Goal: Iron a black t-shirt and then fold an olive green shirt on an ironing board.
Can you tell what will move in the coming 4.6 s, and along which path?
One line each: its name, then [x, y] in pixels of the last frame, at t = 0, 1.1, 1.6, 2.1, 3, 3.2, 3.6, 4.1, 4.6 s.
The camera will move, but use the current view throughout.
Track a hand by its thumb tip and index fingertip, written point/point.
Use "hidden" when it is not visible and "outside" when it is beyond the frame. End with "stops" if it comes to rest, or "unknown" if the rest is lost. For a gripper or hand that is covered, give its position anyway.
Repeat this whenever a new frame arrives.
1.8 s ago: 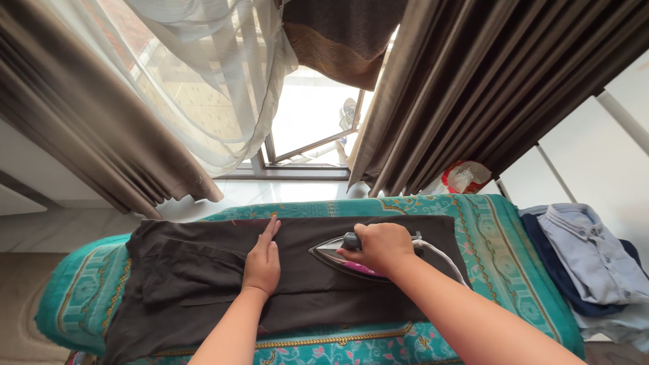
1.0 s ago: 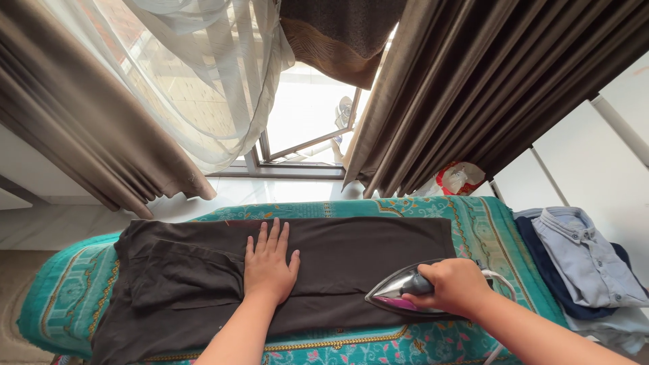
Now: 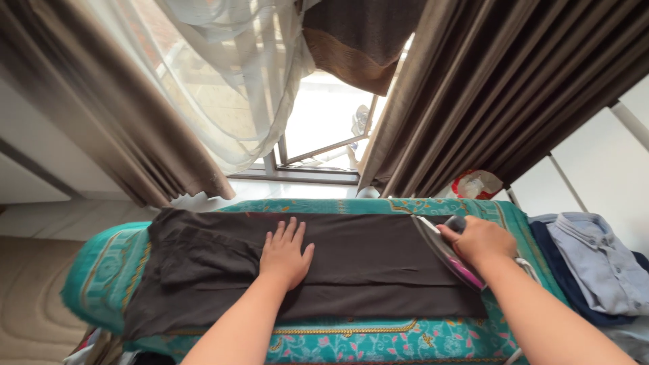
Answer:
pink and gray clothes iron: [456, 250] [328, 267] [318, 290] [280, 262] [227, 260] [210, 289] [201, 286] [207, 273] [207, 262]
black printed t-shirt: [304, 272] [338, 281] [324, 279] [331, 291] [342, 284] [346, 284] stops
left hand: [308, 245]/[298, 219] [203, 265]/[183, 231] [196, 268]/[200, 256] [179, 271]/[176, 276] [177, 228]/[176, 237] [179, 228]/[179, 236] [179, 227]/[182, 233] stops
right hand: [438, 225]/[465, 231] [312, 260]/[340, 254] [306, 291]/[333, 279] [260, 256]/[291, 242] [203, 262]/[235, 253] [194, 312]/[225, 287] [185, 302]/[214, 279] [191, 281]/[221, 264] [182, 267]/[216, 256]

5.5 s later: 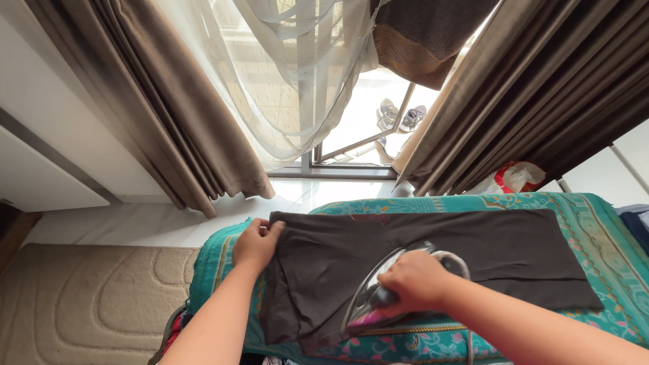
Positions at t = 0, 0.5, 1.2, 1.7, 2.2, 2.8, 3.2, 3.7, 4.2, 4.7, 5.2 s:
pink and gray clothes iron: [379, 294] [353, 310] [530, 293] [630, 213] [641, 227] [633, 232] stops
black printed t-shirt: [421, 266] [422, 264] [411, 263] [393, 257] [393, 257] [389, 252] [386, 260] [361, 266] [352, 272] [359, 263] [374, 215]
left hand: [281, 224]/[269, 229] [283, 231]/[269, 226] [361, 275]/[351, 242] [363, 288]/[355, 249] [392, 260]/[383, 231] [434, 281]/[426, 264] [390, 244]/[377, 232] [330, 244]/[336, 241] [292, 252]/[271, 228] [350, 253]/[337, 255] [331, 179]/[358, 183]
right hand: [384, 314]/[395, 289] [342, 315]/[362, 293] [482, 282]/[504, 269] outside/[634, 205] outside/[647, 240] [540, 261]/[560, 267] [503, 223]/[499, 216] [376, 246]/[374, 230] [415, 226]/[436, 220] [408, 212]/[421, 214] [394, 313]/[400, 289]

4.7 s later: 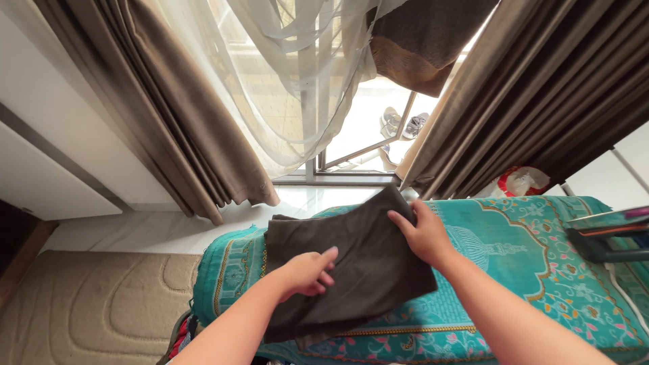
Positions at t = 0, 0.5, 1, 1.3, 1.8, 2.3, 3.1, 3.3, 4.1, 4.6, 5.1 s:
black printed t-shirt: [350, 266] [364, 221] [373, 236] [403, 236] [455, 214] outside outside outside hidden hidden hidden
left hand: [335, 255]/[326, 257] [314, 186]/[340, 188] [336, 190]/[367, 189] [342, 184]/[374, 187] [415, 155]/[435, 174] outside outside outside [518, 111]/[499, 84] [225, 243]/[208, 224] outside
right hand: [390, 215]/[404, 216] [368, 310]/[372, 287] [443, 209]/[399, 227] [455, 214]/[432, 200] [539, 179]/[470, 189] outside outside outside outside [376, 181]/[378, 175] [215, 292]/[215, 283]

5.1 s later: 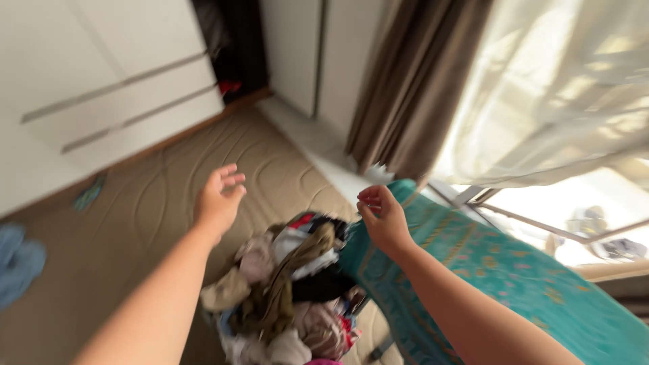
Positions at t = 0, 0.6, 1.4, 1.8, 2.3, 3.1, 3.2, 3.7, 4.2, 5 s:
olive green shirt: [284, 284] [281, 275] [309, 269] [324, 256] [379, 241] [629, 351] [605, 336] outside outside outside
slate blue garment: [225, 322] [225, 322] [254, 288] [294, 284] [320, 329] hidden hidden hidden hidden hidden
left hand: [243, 190]/[236, 168] [264, 296]/[248, 276] [310, 276]/[308, 264] [275, 312]/[272, 287] [304, 304]/[255, 273] outside outside unknown
right hand: [360, 202]/[364, 197] [349, 250]/[354, 242] [292, 282]/[284, 285] [338, 246]/[336, 249] [545, 131]/[500, 139] outside outside outside outside unknown

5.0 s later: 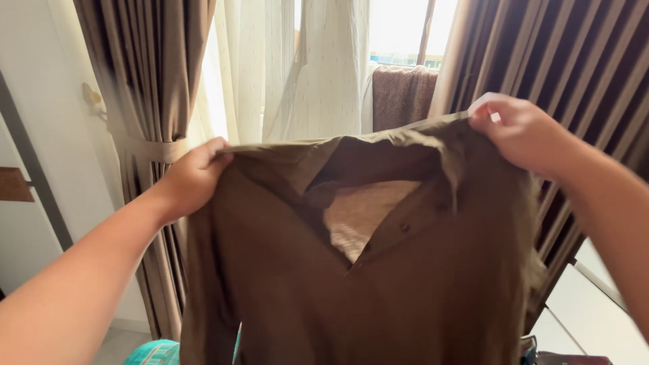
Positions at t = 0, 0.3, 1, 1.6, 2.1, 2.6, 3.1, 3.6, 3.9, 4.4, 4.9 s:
olive green shirt: [355, 274] [342, 275] outside outside outside outside outside outside outside outside [381, 352]
left hand: [234, 160]/[237, 166] [197, 147]/[209, 155] outside outside outside outside/[356, 337] [354, 307]/[355, 314] [387, 311]/outside [388, 256]/[391, 268] [375, 296]/[346, 282] [357, 313]/[361, 293]
right hand: [473, 116]/[472, 124] [516, 188]/[507, 193] outside outside outside outside [456, 364]/outside [451, 246]/[434, 243] [408, 364]/[424, 358] [423, 305]/[396, 304] [395, 285]/[389, 272]

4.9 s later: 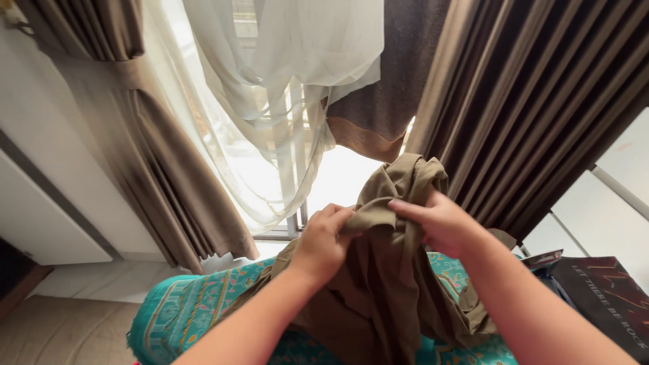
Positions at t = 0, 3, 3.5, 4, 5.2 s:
olive green shirt: [380, 269] hidden hidden [347, 220] [404, 265]

